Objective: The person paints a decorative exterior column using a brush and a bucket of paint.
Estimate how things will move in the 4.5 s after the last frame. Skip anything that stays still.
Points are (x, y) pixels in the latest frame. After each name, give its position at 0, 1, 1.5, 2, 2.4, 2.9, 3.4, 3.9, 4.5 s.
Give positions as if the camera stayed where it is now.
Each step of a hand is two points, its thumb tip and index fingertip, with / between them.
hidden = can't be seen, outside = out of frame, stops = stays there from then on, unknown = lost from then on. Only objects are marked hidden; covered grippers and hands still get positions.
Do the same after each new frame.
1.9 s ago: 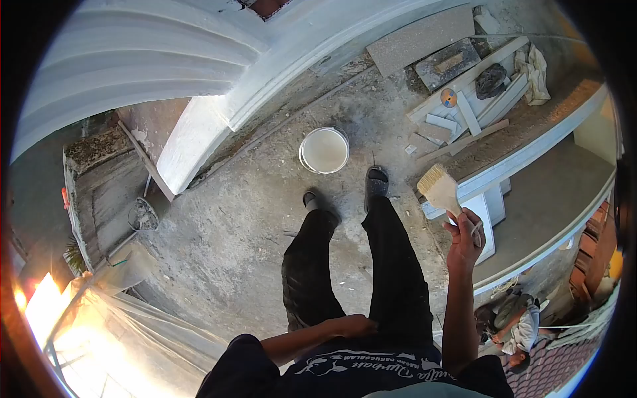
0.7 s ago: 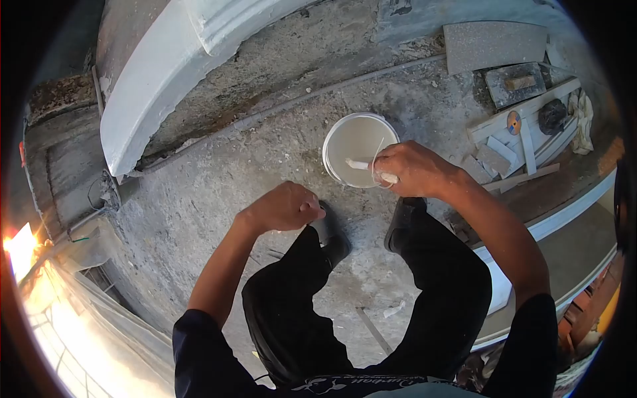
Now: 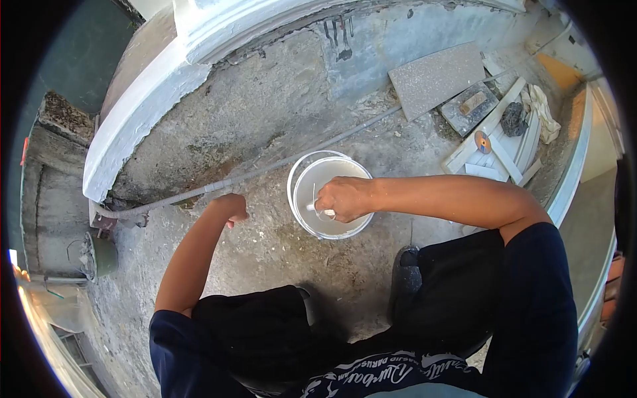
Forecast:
paint-covered wide paintbrush: (315, 207) (326, 183) (327, 183) (334, 173) (336, 181) (323, 1) outside hidden outside
left hand: (245, 218)/(233, 220) (282, 186)/(283, 189) (277, 187)/(281, 184) (288, 193)/(285, 187) (287, 188)/(286, 184) (268, 199)/(264, 189) stops
right hand: (335, 214)/(325, 212) (329, 175)/(330, 175) (341, 170)/(341, 174) (344, 186)/(347, 179) (351, 201)/(347, 191) (353, 9)/outside outside unknown

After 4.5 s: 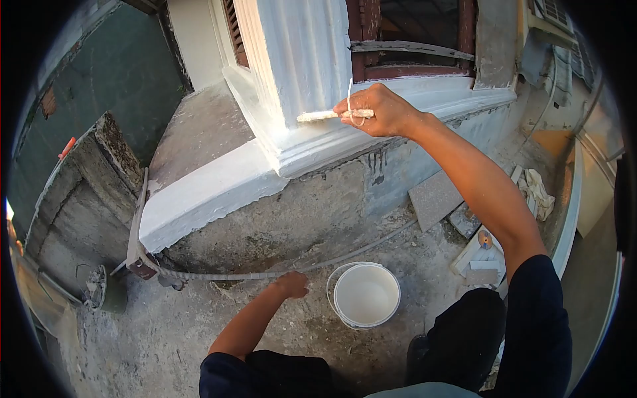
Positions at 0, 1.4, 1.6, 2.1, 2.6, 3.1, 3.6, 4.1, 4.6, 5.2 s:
paint-covered wide paintbrush: (330, 114) (365, 13) (385, 76) (378, 97) outside outside (377, 38) outside outside outside
right hand: (344, 118)/(338, 110) (372, 19)/(372, 12) (397, 78)/(395, 76) (386, 96)/(386, 95) outside outside (382, 36)/(386, 34) outside outside outside

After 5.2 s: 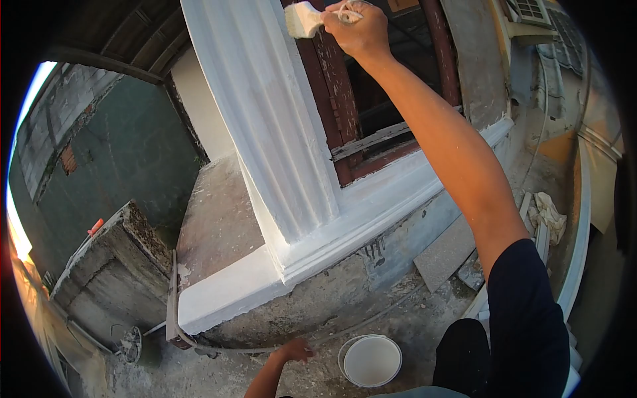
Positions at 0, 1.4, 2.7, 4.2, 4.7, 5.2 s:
paint-covered wide paintbrush: (318, 18) hidden (293, 106) (288, 141) (319, 221) (360, 318)
right hand: (324, 14)/(329, 14) (321, 25)/(324, 29) (303, 102)/(304, 96) (285, 114)/(294, 114) (322, 223)/(325, 220) (370, 319)/(369, 311)

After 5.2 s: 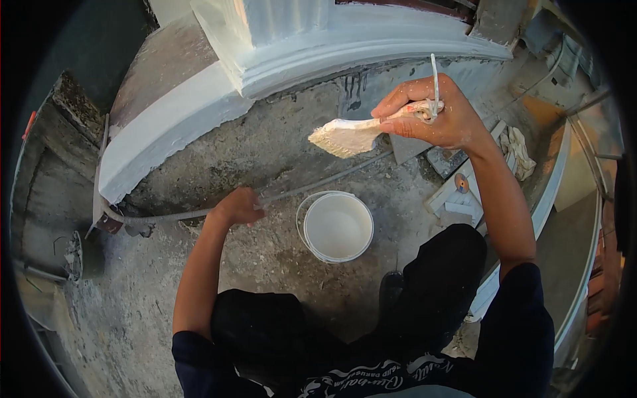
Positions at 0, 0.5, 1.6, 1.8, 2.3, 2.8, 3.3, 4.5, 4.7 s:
paint-covered wide paintbrush: (368, 128) (333, 220) (334, 211) (347, 208) (356, 200) outside (338, 11) outside hidden
right hand: (386, 130)/(382, 119) (344, 223)/(336, 220) (342, 199)/(341, 199) (349, 202)/(350, 202) (356, 203)/(357, 200) outside (341, 8)/(351, 9) outside unknown

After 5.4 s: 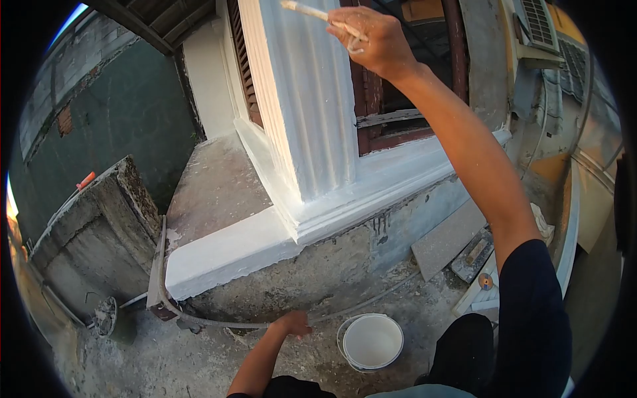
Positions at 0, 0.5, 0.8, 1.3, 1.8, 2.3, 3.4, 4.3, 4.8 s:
paint-covered wide paintbrush: (320, 14) (330, 129) (331, 30) (352, 133) (301, 27) (316, 167) hidden (333, 154) (320, 211)
right hand: (329, 37)/(330, 24) (339, 145)/(334, 130) (344, 27)/(344, 25) (366, 151)/(360, 141) (300, 13)/(301, 12) (334, 179)/(329, 171) unknown

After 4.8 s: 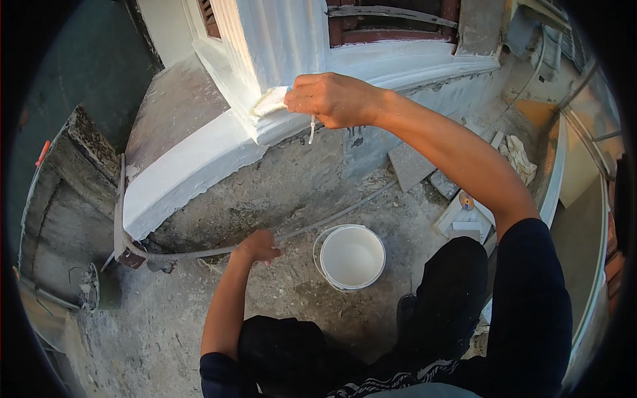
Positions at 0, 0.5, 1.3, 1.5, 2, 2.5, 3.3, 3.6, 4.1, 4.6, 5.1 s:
paint-covered wide paintbrush: (282, 98) (376, 67) (417, 37) (375, 56) (443, 52) (369, 59) (381, 58) (399, 61) (369, 46) (377, 48) (385, 49)
right hand: (316, 104)/(299, 103) (387, 68)/(379, 62) (423, 37)/(426, 35) (392, 55)/(393, 50) (443, 53)/(446, 52) (381, 62)/(380, 60) (384, 67)/(384, 60) (409, 62)/(403, 59) (373, 38)/(375, 34) unknown

